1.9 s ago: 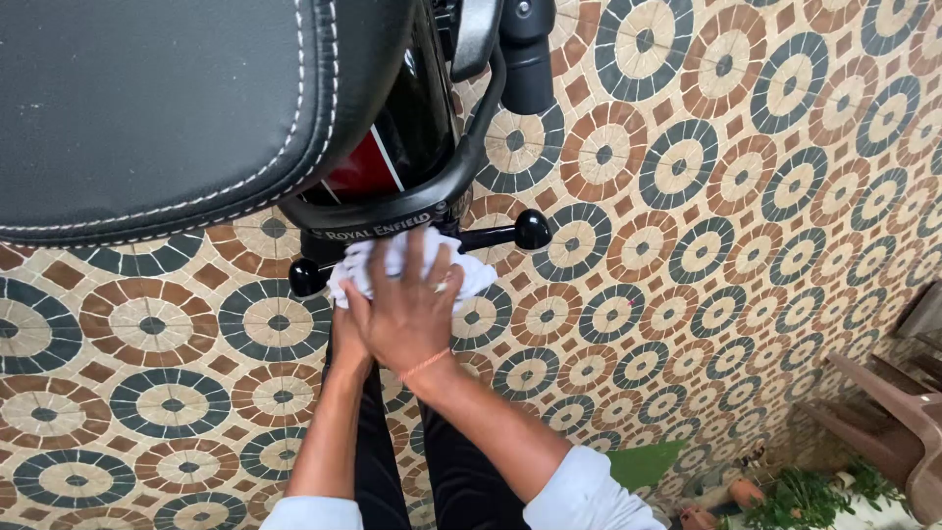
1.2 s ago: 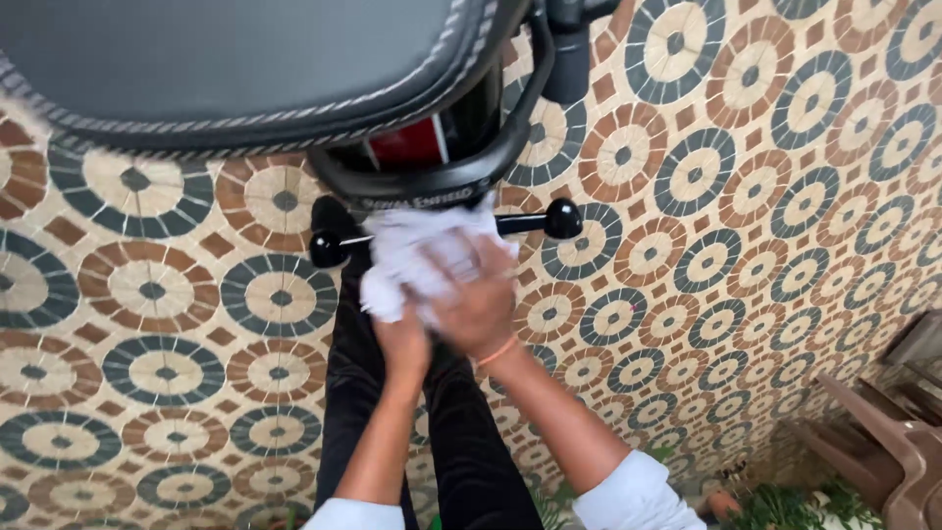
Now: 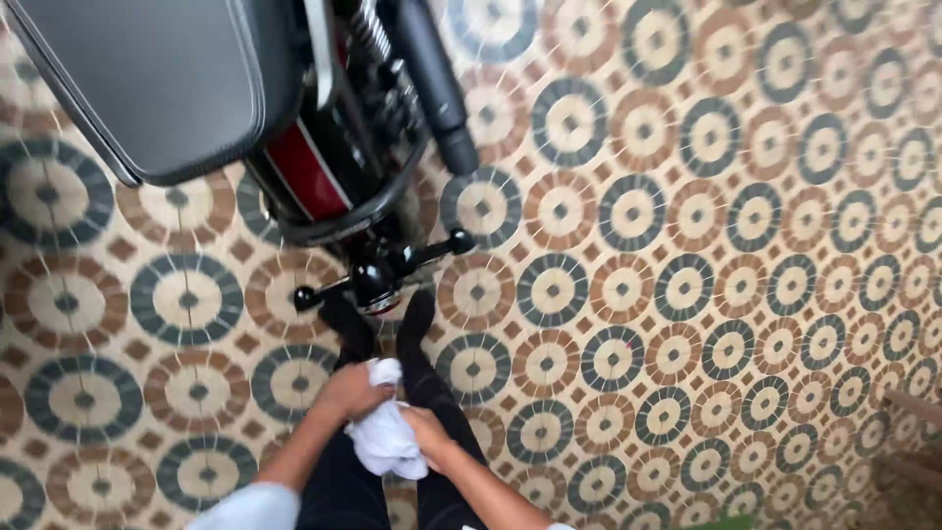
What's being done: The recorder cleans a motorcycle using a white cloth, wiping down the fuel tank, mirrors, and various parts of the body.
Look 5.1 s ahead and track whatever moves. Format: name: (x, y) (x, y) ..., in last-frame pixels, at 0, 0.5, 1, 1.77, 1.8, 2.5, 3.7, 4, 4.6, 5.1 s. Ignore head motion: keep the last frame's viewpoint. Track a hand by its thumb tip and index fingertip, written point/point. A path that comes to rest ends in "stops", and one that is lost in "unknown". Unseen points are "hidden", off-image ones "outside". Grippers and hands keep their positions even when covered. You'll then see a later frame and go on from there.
white cloth: (386, 430) (410, 500) outside outside outside (903, 453) outside outside outside outside
left hand: (392, 391)/(384, 380) (363, 517)/(351, 469) outside outside outside (845, 464)/(839, 434) outside outside outside outside
right hand: (399, 410)/(383, 411) outside/(475, 472) outside outside outside (930, 466)/outside outside outside outside unknown

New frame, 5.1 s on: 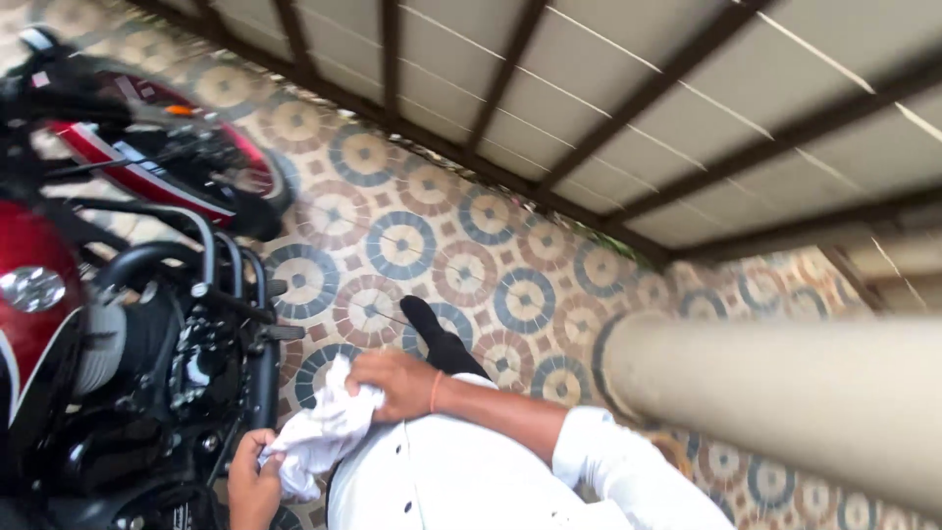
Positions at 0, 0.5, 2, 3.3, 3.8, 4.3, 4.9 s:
white cloth: (324, 430) (323, 350) (346, 461) (258, 340) (129, 341) (170, 345) (179, 346)
left hand: (282, 453)/(279, 443) (314, 428)/(301, 413) outside (279, 420)/(260, 398) (166, 378)/(159, 365) (171, 356)/(167, 344) (200, 360)/(207, 355)
right hand: (370, 414)/(358, 391) (357, 295)/(312, 291) (349, 394)/(339, 397) (248, 251)/(224, 289) (93, 278)/(76, 311) (131, 340)/(124, 335) (172, 323)/(173, 313)

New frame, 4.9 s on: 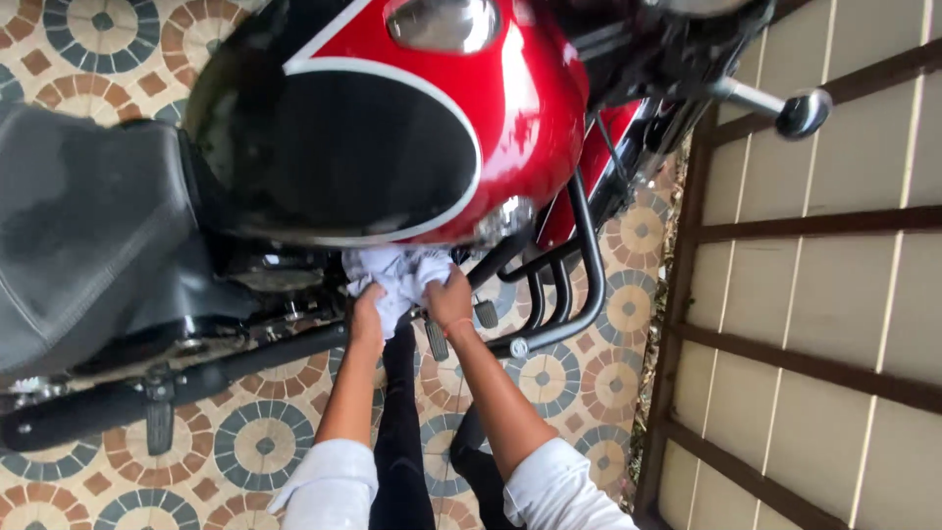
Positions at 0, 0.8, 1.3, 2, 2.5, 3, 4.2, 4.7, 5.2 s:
white cloth: (395, 275) (353, 291) (333, 278) (356, 264) (400, 271) (394, 249) (335, 329) (342, 340) (341, 343)
left hand: (379, 288)/(385, 288) (353, 316)/(341, 292) (344, 311)/(327, 290) (377, 262)/(349, 240) (376, 291)/(367, 268) (373, 296)/(375, 275) (347, 365)/(343, 357) stops
right hand: (429, 283)/(438, 273) (368, 270)/(389, 236) (369, 268)/(385, 270) (392, 246)/(400, 229) (436, 265)/(445, 250) (408, 251)/(408, 244) (340, 280)/(345, 258) (326, 288)/(330, 281) (320, 301)/(319, 272)

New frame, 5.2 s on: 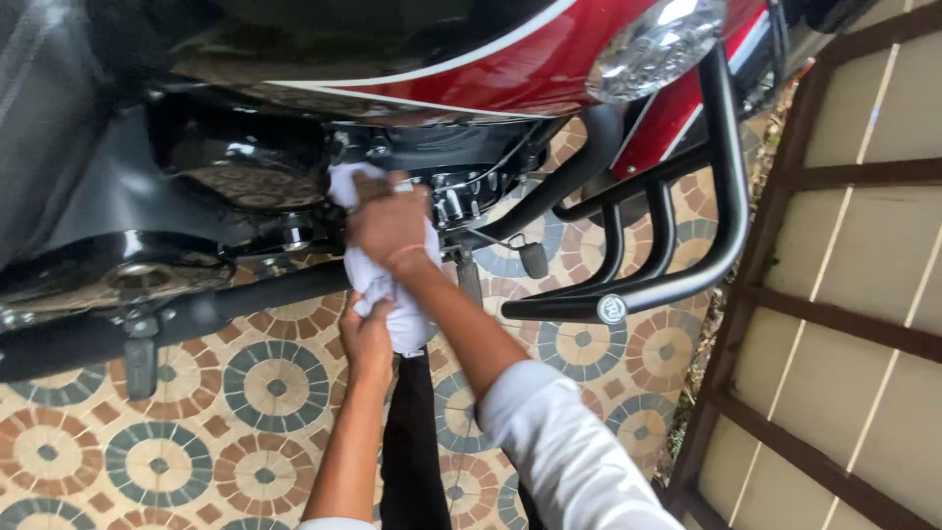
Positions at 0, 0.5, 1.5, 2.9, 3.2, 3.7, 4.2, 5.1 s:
white cloth: (383, 274) (372, 272) (383, 234) (436, 217) (339, 306) outside outside outside
left hand: (387, 299)/(383, 286) (370, 298)/(368, 285) (377, 235)/(369, 211) (423, 236)/(415, 209) (307, 372)/(297, 331) outside outside outside
right hand: (357, 216)/(355, 176) (353, 198)/(368, 177) (404, 181)/(415, 175) (503, 164)/(502, 162) (399, 297)/(390, 288) outside/(610, 527) outside outside

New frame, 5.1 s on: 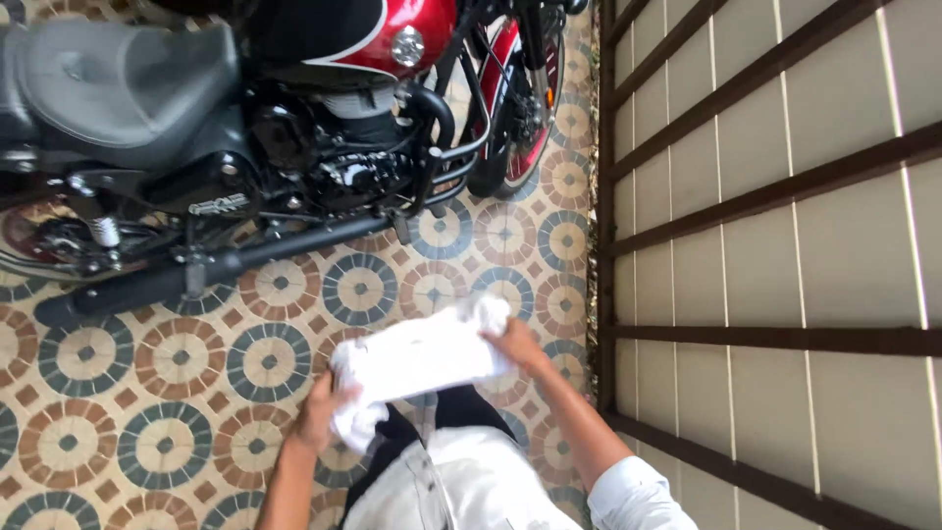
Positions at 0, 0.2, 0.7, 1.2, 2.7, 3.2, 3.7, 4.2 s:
white cloth: (417, 361) (369, 405) (237, 500) (178, 446) (266, 393) outside outside outside
left hand: (344, 375)/(357, 357) (349, 459)/(347, 417) outside (217, 443)/(248, 407) (228, 461)/(216, 449) outside outside outside
right hand: (481, 335)/(499, 332) (405, 382)/(402, 341) (317, 468)/(308, 454) (307, 476)/(271, 435) (351, 314)/(339, 302) (146, 308)/(120, 269) outside outside

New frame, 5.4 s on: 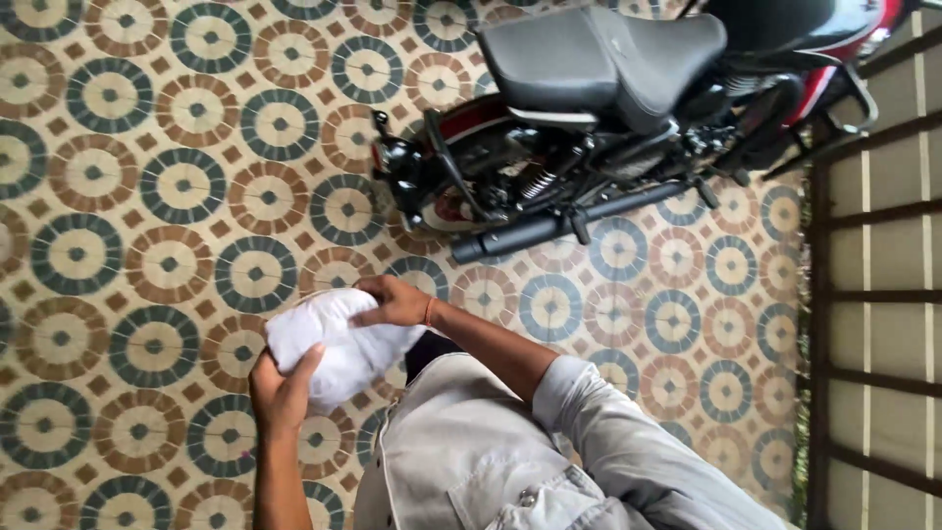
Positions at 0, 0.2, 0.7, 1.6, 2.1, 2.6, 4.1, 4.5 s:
white cloth: (336, 343) (230, 306) (233, 182) (336, 169) (391, 188) (450, 228) hidden outside
left hand: (315, 350)/(303, 336) (212, 301)/(189, 287) (203, 149)/(217, 146) (322, 145)/(352, 123) (379, 187)/(390, 156) (428, 202)/(441, 176) unknown
right hand: (352, 328)/(345, 306) (295, 267)/(294, 252) (264, 146)/(230, 155) (382, 192)/(378, 160) (428, 188)/(409, 163) (499, 230)/(480, 203) outside outside

